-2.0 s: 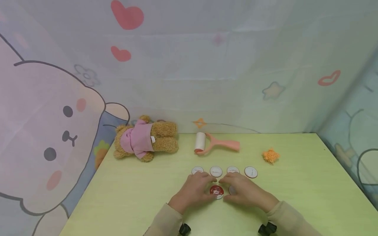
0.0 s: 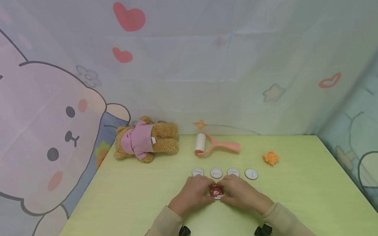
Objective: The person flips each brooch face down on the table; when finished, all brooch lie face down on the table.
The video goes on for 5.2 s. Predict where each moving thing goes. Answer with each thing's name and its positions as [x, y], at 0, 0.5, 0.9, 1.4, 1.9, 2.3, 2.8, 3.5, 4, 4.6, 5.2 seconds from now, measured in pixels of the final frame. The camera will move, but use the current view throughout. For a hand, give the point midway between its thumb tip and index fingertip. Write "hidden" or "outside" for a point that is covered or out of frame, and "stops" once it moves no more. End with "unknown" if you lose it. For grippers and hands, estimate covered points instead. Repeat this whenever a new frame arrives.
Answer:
round red brooch with white back: [217, 192] [217, 191] [217, 190] [216, 188] [217, 184] [216, 184] [217, 184] [217, 186] [218, 188] stops
left hand: [212, 188] [212, 189] [210, 186] [210, 184] [211, 180] [213, 178] [212, 179] [212, 182] stops
right hand: [216, 188] [216, 188] [216, 187] [217, 185] [217, 179] [217, 177] [216, 179] [216, 182] [218, 185] stops

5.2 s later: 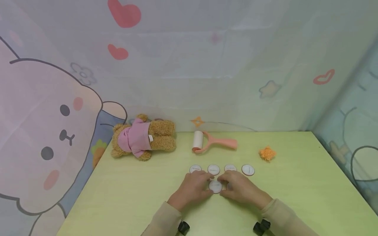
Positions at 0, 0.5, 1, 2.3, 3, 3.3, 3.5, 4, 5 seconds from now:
left hand: [210, 180] [205, 178] [194, 181] [191, 182] [191, 184] [191, 185] [191, 184] [190, 182] [191, 178]
right hand: [216, 182] [211, 179] [202, 181] [198, 184] [197, 184] [197, 184] [197, 183] [198, 180] [197, 176]

